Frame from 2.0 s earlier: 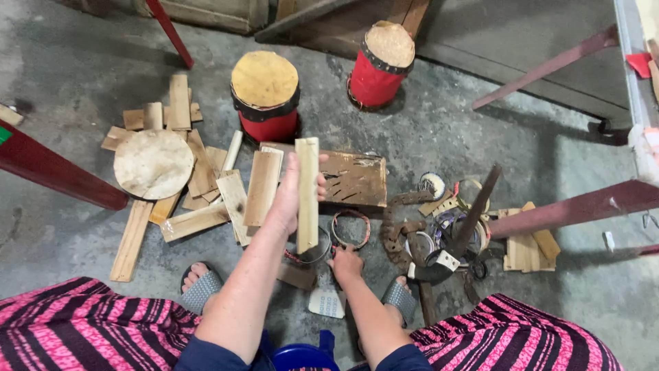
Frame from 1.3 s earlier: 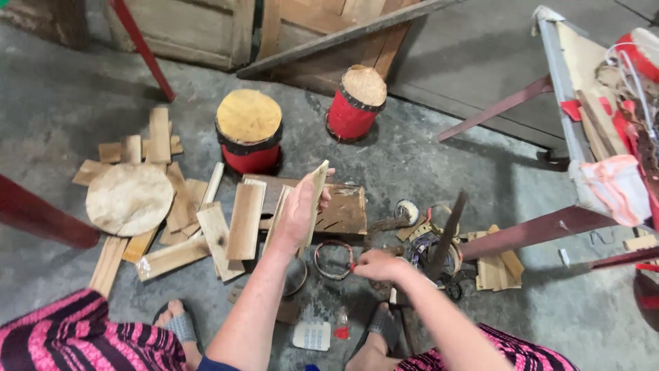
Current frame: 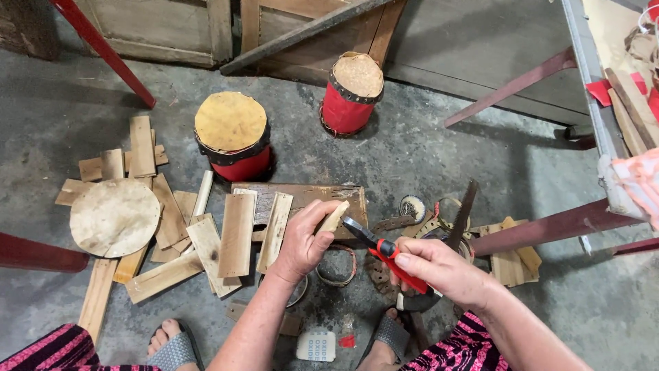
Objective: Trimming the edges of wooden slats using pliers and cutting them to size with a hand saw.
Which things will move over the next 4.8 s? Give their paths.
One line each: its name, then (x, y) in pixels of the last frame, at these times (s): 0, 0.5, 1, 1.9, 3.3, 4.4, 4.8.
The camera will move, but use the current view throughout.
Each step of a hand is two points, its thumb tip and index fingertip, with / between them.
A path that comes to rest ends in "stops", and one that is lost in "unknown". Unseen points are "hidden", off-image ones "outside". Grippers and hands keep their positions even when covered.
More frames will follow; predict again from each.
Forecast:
red-handled pliers: (383, 250) (383, 239) (381, 229) (418, 222) (446, 194) (448, 197) (411, 229)
pale wooden slat: (333, 218) (338, 210) (337, 204) (291, 222) (315, 219) stops
pale wooden slat: (274, 231) (274, 231) (274, 231) hidden (279, 222) (293, 211) (352, 224)
left hand: (329, 236)/(343, 207) (330, 225)/(348, 204) (331, 213)/(344, 202) (258, 182)/(298, 181) (302, 216)/(290, 197) (296, 216)/(293, 209) (360, 225)/(365, 207)
right hand: (393, 258)/(394, 278) (388, 262)/(406, 253) (386, 249)/(408, 252) (419, 235)/(436, 238) (455, 196)/(471, 217) (454, 206)/(445, 226) (413, 231)/(426, 258)

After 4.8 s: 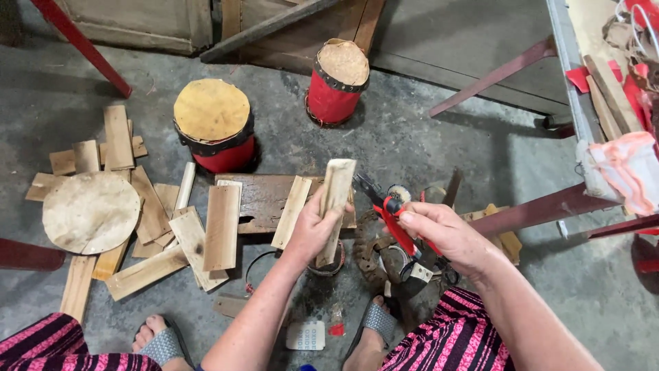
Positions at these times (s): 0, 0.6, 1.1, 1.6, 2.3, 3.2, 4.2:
red-handled pliers: (391, 210) (392, 223) (386, 223) (385, 213) (379, 210) (377, 217) (386, 217)
pale wooden slat: (335, 209) (342, 199) (336, 198) (340, 195) (340, 196) (334, 195) (337, 235)
left hand: (343, 210)/(347, 193) (347, 205)/(352, 197) (336, 202)/(344, 190) (350, 203)/(353, 195) (356, 202)/(358, 203) (338, 200)/(343, 195) (360, 227)/(358, 224)
right hand: (393, 213)/(407, 238) (407, 231)/(425, 251) (392, 240)/(410, 249) (388, 232)/(406, 235) (381, 230)/(404, 233) (378, 234)/(396, 243) (390, 232)/(407, 237)

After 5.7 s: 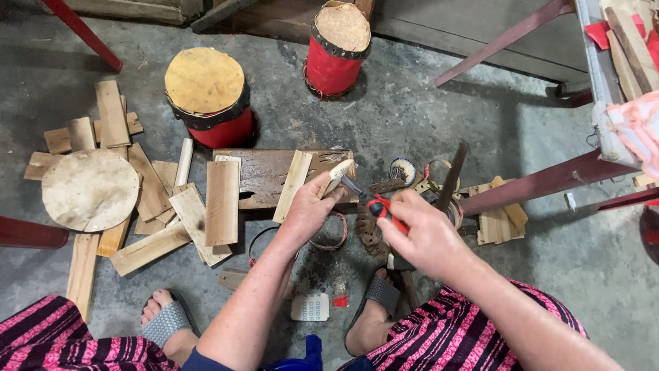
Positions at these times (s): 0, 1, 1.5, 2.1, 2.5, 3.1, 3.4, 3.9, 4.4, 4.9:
red-handled pliers: (377, 205) (370, 199) (366, 213) (371, 195) (369, 212) (374, 196) (370, 223) (485, 160) (461, 177) (437, 150)
pale wooden slat: (337, 178) (330, 199) (326, 178) (333, 213) (324, 180) (333, 211) (262, 162) (274, 190) (298, 191) (303, 179)
left hand: (345, 186)/(349, 183) (352, 189)/(349, 183) (343, 190)/(346, 176) (354, 203)/(353, 195) (329, 186)/(332, 175) (352, 203)/(349, 193) (288, 165)/(279, 153) (271, 169)/(276, 167) (288, 163)/(301, 163) (283, 155)/(307, 154)
right hand: (378, 223)/(395, 229) (370, 218)/(391, 219) (373, 220)/(367, 239) (376, 212)/(399, 216) (376, 215)/(385, 239) (381, 212)/(403, 217) (376, 231)/(382, 251) (478, 156)/(489, 176) (454, 171)/(459, 178) (437, 148)/(447, 164)

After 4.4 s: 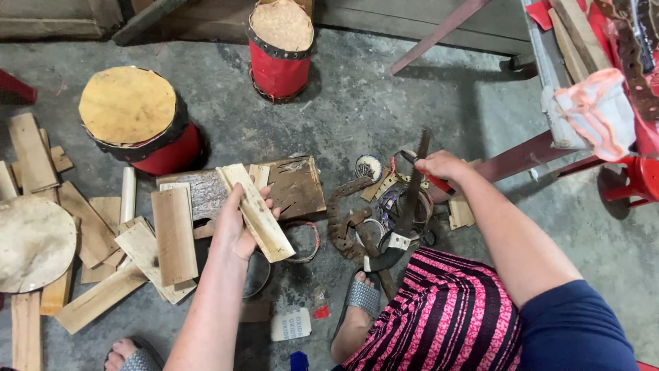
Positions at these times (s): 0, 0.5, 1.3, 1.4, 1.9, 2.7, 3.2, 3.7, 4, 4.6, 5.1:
red-handled pliers: (424, 169) (392, 153) (297, 289) (296, 292) (299, 289) (290, 292) (283, 292) (292, 293) (284, 283) (292, 284) (293, 299)
pale wooden slat: (255, 212) (256, 202) (224, 202) (231, 206) (234, 208) (219, 214) (216, 217) (202, 216) (200, 213) (199, 212) (209, 222)
left hand: (239, 185)/(255, 181) (228, 181)/(257, 173) (200, 175)/(232, 178) (211, 181)/(238, 165) (224, 187)/(231, 157) (222, 190)/(228, 188) (224, 193)/(230, 186) (208, 197)/(211, 186) (199, 185)/(202, 185) (200, 187)/(205, 179) (217, 206)/(225, 206)
right hand: (417, 164)/(423, 170) (392, 151)/(405, 166) (302, 293)/(329, 305) (299, 297)/(328, 306) (307, 294)/(332, 302) (301, 313)/(321, 312) (298, 312)/(314, 300) (299, 307)/(329, 314) (300, 300)/(315, 292) (302, 308)/(322, 303) (302, 312)/(325, 326)

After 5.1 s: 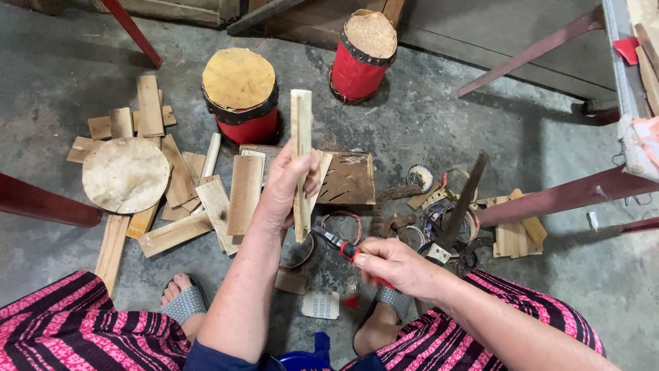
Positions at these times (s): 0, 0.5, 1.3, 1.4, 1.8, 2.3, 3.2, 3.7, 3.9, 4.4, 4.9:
red-handled pliers: (349, 251) (346, 241) (355, 258) (360, 254) (542, 144) (455, 196) (488, 191) (511, 188) (522, 186) (516, 199) (518, 213)
pale wooden slat: (302, 165) (305, 172) (298, 168) (281, 161) (246, 162) (222, 182) (174, 207) (250, 184) (254, 184) (284, 179) (302, 196)
wide tan wooden slat: (243, 194) (243, 194) (243, 194) (243, 194) (243, 194) (243, 194) (243, 194) (243, 194) (240, 184) (273, 181) (292, 196)
left hand: (312, 152)/(315, 157) (317, 153)/(318, 141) (304, 156)/(315, 141) (285, 143)/(295, 132) (242, 136)/(250, 145) (222, 155)/(227, 163) (180, 201)/(183, 193) (250, 185)/(245, 185) (249, 193)/(234, 183) (283, 187)/(282, 185) (301, 201)/(294, 194)
right hand: (356, 263)/(373, 282) (358, 254)/(374, 254) (364, 266)/(379, 281) (370, 264)/(382, 280) (541, 151)/(532, 169) (454, 187)/(450, 196) unknown

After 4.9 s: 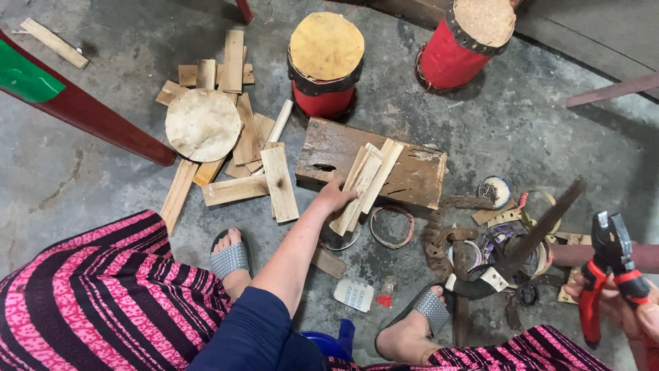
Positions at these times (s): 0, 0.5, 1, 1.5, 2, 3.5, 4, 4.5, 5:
red-handled pliers: (614, 270) (605, 262) (609, 253) (578, 239) (580, 251) (577, 250) (562, 243) (575, 251) (558, 238)
pale wooden slat: (382, 172) (382, 167) (301, 143) (240, 139) (240, 139) (240, 139) (240, 139) hidden hidden
pale wooden slat: (358, 188) (358, 189) (284, 165) (217, 170) stops
wide tan wooden slat: (349, 187) (350, 185) (273, 165) (232, 174) (232, 174) (232, 174) (232, 174) hidden hidden
wooden slat with dark knot: (279, 182) (279, 182) (279, 182) (279, 182) (278, 170) (285, 168) (283, 152) (236, 148) (232, 162)
left hand: (357, 194)/(350, 184) (362, 194)/(361, 192) (292, 172)/(286, 168) (275, 171)/(247, 157) (290, 209)/(279, 170) (299, 194)/(275, 163) (281, 168)/(287, 160) (254, 171)/(226, 146) (188, 198)/(159, 186)
right hand: (604, 277)/(588, 272) (628, 291)/(589, 271) (633, 243)/(615, 240) (603, 262)/(566, 235) (601, 274)/(602, 306) (603, 275)/(602, 307) (590, 267)/(582, 301) (603, 280)/(595, 307) (580, 261)/(572, 284)

